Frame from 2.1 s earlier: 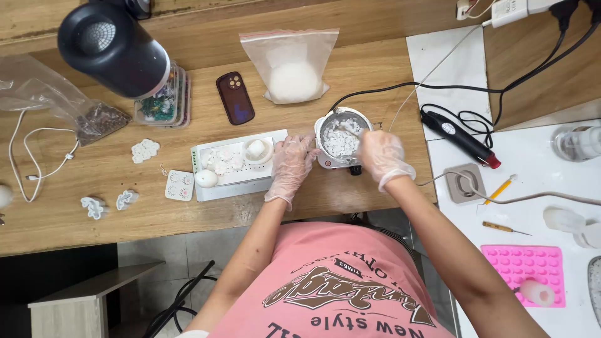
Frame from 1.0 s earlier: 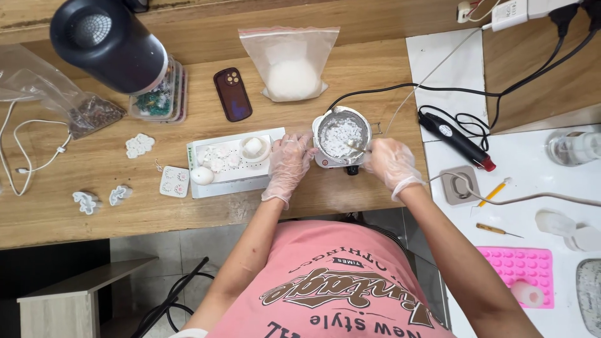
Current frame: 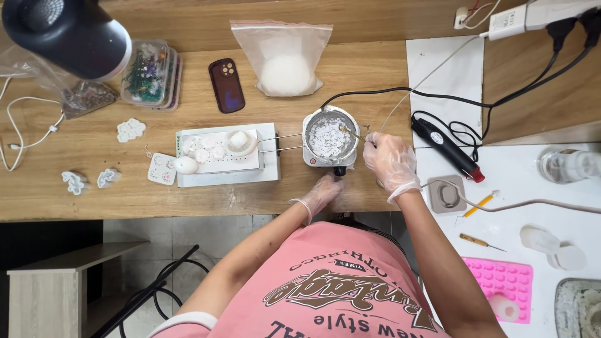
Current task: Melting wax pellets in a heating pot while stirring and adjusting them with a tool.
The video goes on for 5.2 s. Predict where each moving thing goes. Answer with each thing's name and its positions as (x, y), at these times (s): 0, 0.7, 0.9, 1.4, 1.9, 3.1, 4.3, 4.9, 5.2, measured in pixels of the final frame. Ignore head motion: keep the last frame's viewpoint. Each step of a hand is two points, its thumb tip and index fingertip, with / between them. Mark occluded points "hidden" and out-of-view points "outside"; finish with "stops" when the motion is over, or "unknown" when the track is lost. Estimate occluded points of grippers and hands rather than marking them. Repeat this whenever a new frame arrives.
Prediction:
small gold metal stirring spoon: (358, 136) (343, 149) (356, 130) (345, 106) (339, 119) (352, 129) (343, 135) (344, 132) (352, 138)
steel melting pot with wire handle: (332, 136) (335, 132) (334, 131) (334, 130) stops
left hand: (344, 182)/(338, 177) (303, 150)/(295, 117) (304, 150)/(296, 127) (304, 150)/(296, 134) (304, 149)/(296, 134) (303, 147)/(296, 126) stops
right hand: (370, 143)/(369, 143) (352, 154)/(352, 155) (362, 136)/(362, 139) (354, 112)/(350, 113) (341, 121)/(340, 127) (370, 132)/(368, 133) (349, 136)/(349, 147) (349, 135)/(351, 145) (364, 148)/(360, 146)

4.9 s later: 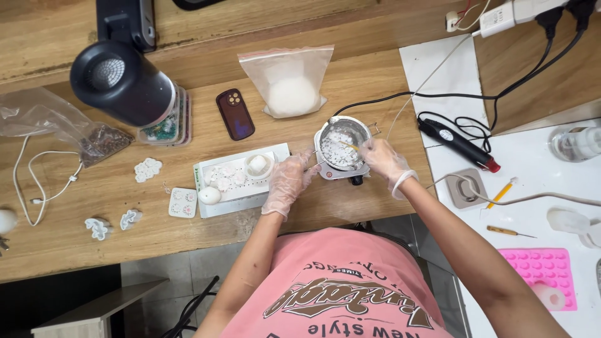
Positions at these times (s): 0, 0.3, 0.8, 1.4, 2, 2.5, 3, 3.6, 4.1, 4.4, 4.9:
small gold metal stirring spoon: (355, 147) (364, 152) (361, 140) (363, 136) (363, 143) (360, 142) (357, 137) (355, 141) (357, 133) (358, 135) (350, 120)
left hand: (319, 168)/(312, 149) (318, 168)/(311, 149) (318, 168)/(310, 149) (318, 169)/(310, 149) (317, 171)/(310, 151) (322, 179)/(311, 163) (316, 168)/(304, 151) stops
right hand: (361, 150)/(363, 159) (376, 161)/(372, 159) (376, 145)/(378, 141) (379, 143)/(382, 145) (378, 150)/(377, 141) (372, 141)/(375, 144) (370, 138)/(371, 136) (362, 138)/(367, 147) (371, 135)/(372, 138) (370, 138)/(367, 136) (355, 124)/(363, 131)

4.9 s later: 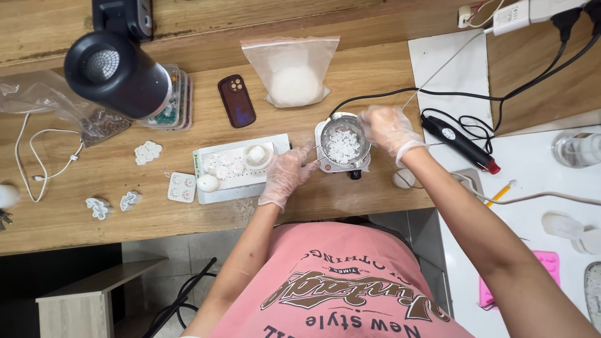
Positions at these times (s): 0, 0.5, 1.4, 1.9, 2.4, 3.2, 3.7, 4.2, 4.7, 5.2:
small gold metal stirring spoon: (356, 117) (361, 127) (358, 141) (360, 126) (354, 153) (363, 145) (358, 151) (359, 157) (364, 131) (360, 137)
right hand: (361, 122)/(368, 129) (376, 125)/(380, 128) (367, 144)/(363, 143) (366, 131)/(367, 132) (359, 160)/(365, 168) (373, 142)/(368, 148) (365, 155)/(362, 159) (371, 158)/(381, 164) (378, 132)/(378, 133) (370, 142)/(368, 144)

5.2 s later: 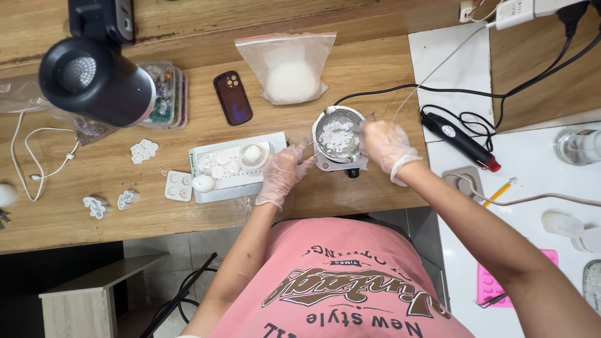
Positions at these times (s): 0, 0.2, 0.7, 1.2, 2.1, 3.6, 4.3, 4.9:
small gold metal stirring spoon: (356, 132) (357, 120) (359, 135) (356, 138) (359, 144) (357, 144) (361, 131) (357, 121)
right hand: (366, 137)/(365, 139) (373, 130)/(377, 131) (368, 144)/(378, 146) (365, 141)/(363, 146) (370, 148)/(374, 150) (366, 144)/(362, 149) (374, 135)/(381, 138) (369, 126)/(370, 126)

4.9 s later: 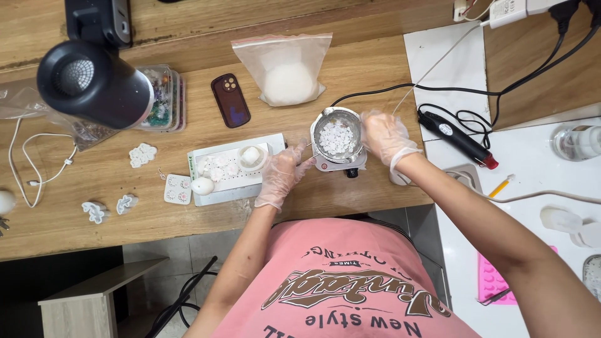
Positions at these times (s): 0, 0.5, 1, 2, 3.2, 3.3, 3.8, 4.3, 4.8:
small gold metal stirring spoon: (357, 121) (360, 134) (357, 135) (342, 155) (351, 139) (356, 121) (349, 154) (359, 137) (354, 121)
right hand: (369, 126)/(370, 125) (372, 138)/(380, 142) (371, 139)/(370, 149) (342, 159)/(342, 164) (369, 142)/(368, 140) (372, 131)/(369, 129) (354, 160)/(363, 163) (362, 143)/(376, 143) (371, 128)/(372, 130)

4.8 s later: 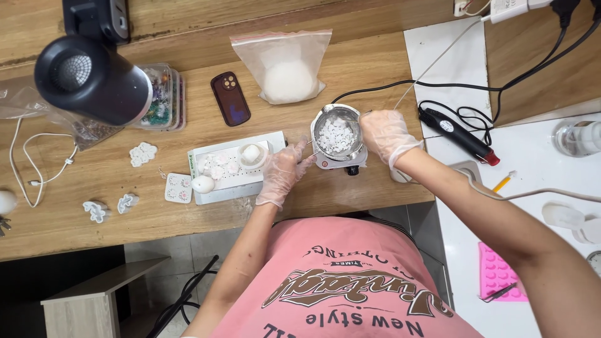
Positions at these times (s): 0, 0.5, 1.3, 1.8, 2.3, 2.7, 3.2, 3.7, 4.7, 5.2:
small gold metal stirring spoon: (355, 120) (358, 148) (357, 147) (359, 132) (360, 150) (361, 146) (358, 157) (357, 150) (349, 156) (361, 149)
right hand: (372, 127)/(373, 130) (364, 151)/(374, 152) (369, 153)/(376, 151) (371, 140)/(378, 138) (369, 154)/(379, 156) (370, 149)/(382, 148) (370, 152)/(377, 155) (364, 146)/(375, 144) (359, 156)/(367, 163) (381, 153)/(371, 145)

